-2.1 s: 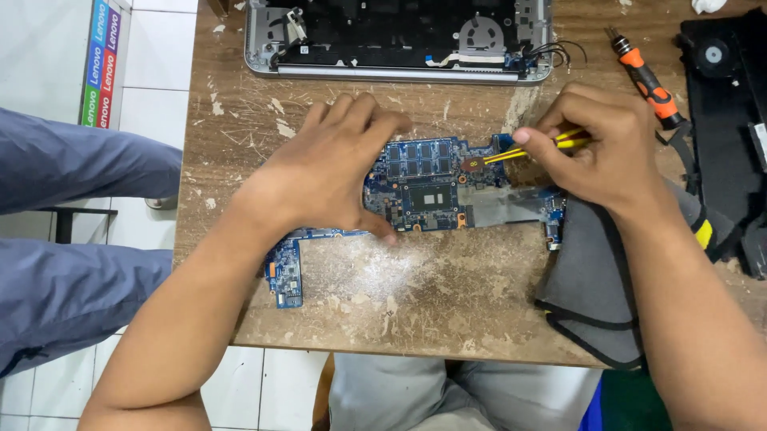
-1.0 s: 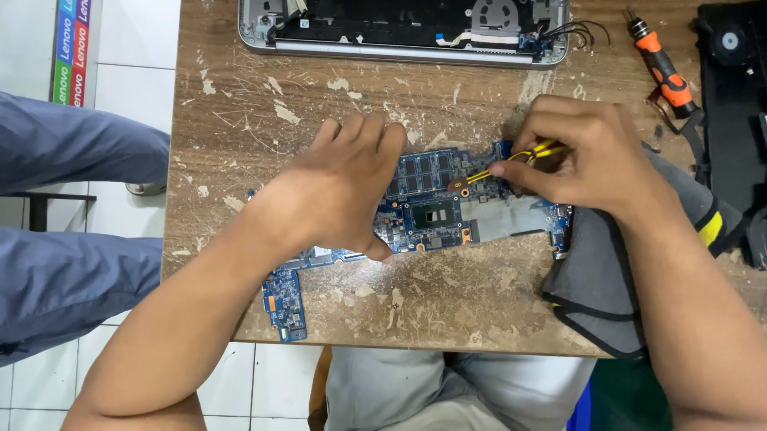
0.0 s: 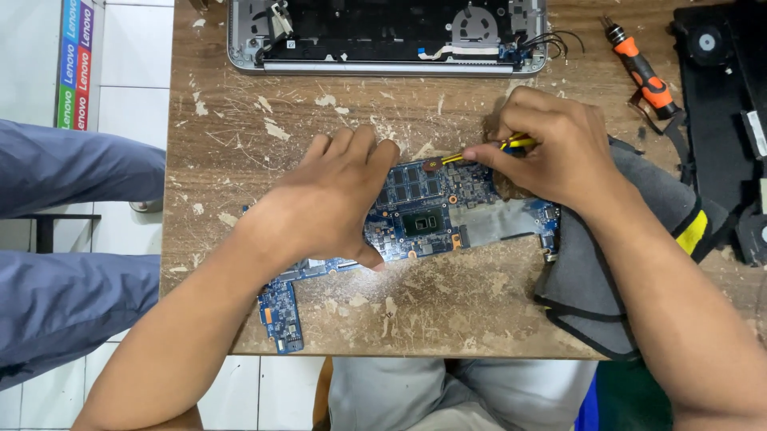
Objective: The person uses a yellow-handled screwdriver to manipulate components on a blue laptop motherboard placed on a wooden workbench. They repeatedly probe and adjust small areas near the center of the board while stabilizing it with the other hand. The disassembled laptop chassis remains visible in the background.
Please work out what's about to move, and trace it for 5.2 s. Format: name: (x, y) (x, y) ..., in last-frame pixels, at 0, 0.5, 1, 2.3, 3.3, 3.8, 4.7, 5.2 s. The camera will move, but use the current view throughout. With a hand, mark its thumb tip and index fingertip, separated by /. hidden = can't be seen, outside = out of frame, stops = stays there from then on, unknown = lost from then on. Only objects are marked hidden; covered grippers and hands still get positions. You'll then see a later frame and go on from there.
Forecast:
blue laptop motherboard: (400, 225) (400, 220) (363, 225) (331, 225) (437, 228) stops
yellow tweezer-like tool with brown tip: (489, 150) (545, 171) (538, 156) (378, 58) (539, 158) (543, 160) (478, 167) (478, 175)
gray pouch with yellow stripe: (621, 249) (621, 249) (613, 231) (567, 70) (688, 137) stops
left hand: (376, 275)/(383, 169) (371, 268)/(385, 165) (329, 274)/(343, 166) (303, 275)/(306, 173) (406, 272)/(415, 169) (405, 274)/(414, 172) (407, 273)/(420, 170) (406, 273)/(422, 173)
right hand: (464, 156)/(504, 148) (514, 183)/(570, 158) (521, 193)/(561, 166) (386, 102)/(410, 91) (525, 163)/(540, 158) (528, 166)/(566, 168) (465, 169)/(496, 169) (466, 179)/(489, 178)

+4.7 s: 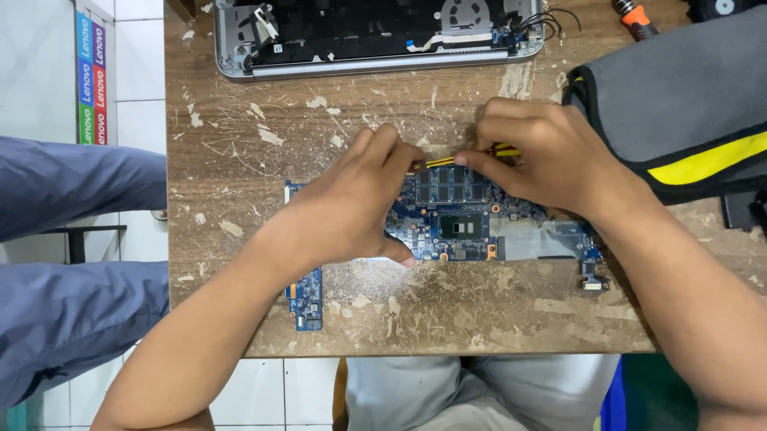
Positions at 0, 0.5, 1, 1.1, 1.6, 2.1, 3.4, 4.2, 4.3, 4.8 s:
yellow tweezer-like tool with brown tip: (475, 156) (475, 164) (476, 183) (477, 182) (493, 182) (524, 170) (493, 180) (485, 175) (474, 182) (466, 163)
right hand: (461, 159)/(494, 157) (462, 170)/(488, 166) (465, 186)/(493, 182) (466, 187)/(492, 184) (485, 188)/(512, 183) (514, 180)/(546, 173) (478, 187)/(523, 173) (461, 185)/(503, 174) (454, 190)/(495, 178) (444, 168)/(488, 161)

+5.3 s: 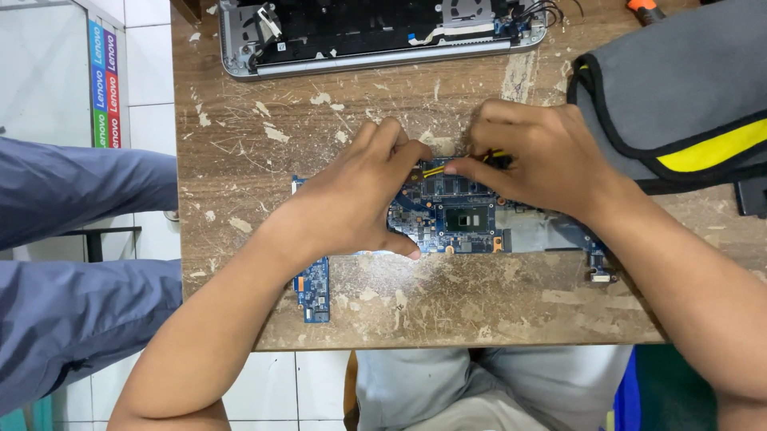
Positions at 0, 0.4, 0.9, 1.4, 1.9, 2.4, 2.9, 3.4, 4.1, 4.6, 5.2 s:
yellow tweezer-like tool with brown tip: (465, 163) (464, 163) (460, 174) (477, 143) (479, 149) (527, 140) (549, 138) (506, 149) (487, 141) (469, 167) (474, 174)
left hand: (413, 262)/(421, 159) (412, 260)/(421, 160) (413, 262)/(421, 159) (413, 260)/(421, 155) (413, 260)/(423, 148) (409, 259)/(434, 152) (413, 258)/(431, 152) (410, 257)/(434, 150) (411, 260)/(430, 135) (414, 260)/(431, 149) (412, 260)/(435, 156)
right hand: (449, 169)/(487, 159) (447, 169)/(485, 159) (445, 177)/(478, 167) (457, 151)/(497, 144) (462, 151)/(509, 145) (510, 146)/(564, 140) (531, 147)/(583, 139) (490, 153)/(548, 149) (465, 149)/(512, 143) (455, 172)/(498, 163) (459, 180)/(497, 170)

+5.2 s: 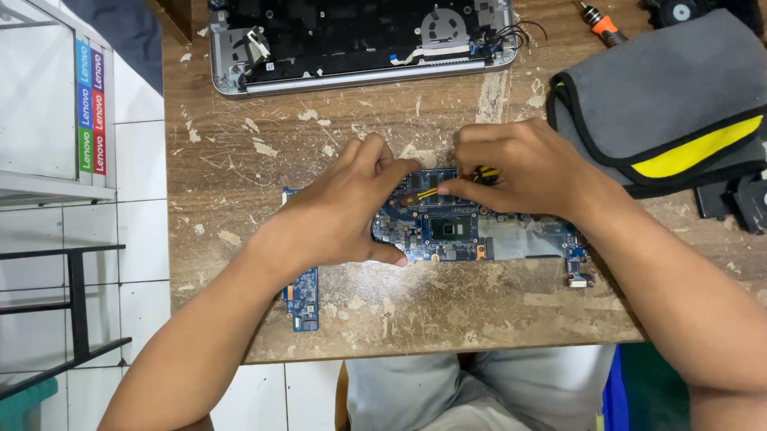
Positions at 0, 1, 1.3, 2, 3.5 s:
yellow tweezer-like tool with brown tip: (455, 183) (458, 190) (478, 185) (502, 173) (496, 179)
right hand: (442, 189)/(478, 179) (444, 194)/(478, 181) (464, 191)/(506, 180) (489, 187)/(538, 165) (482, 191)/(527, 172)

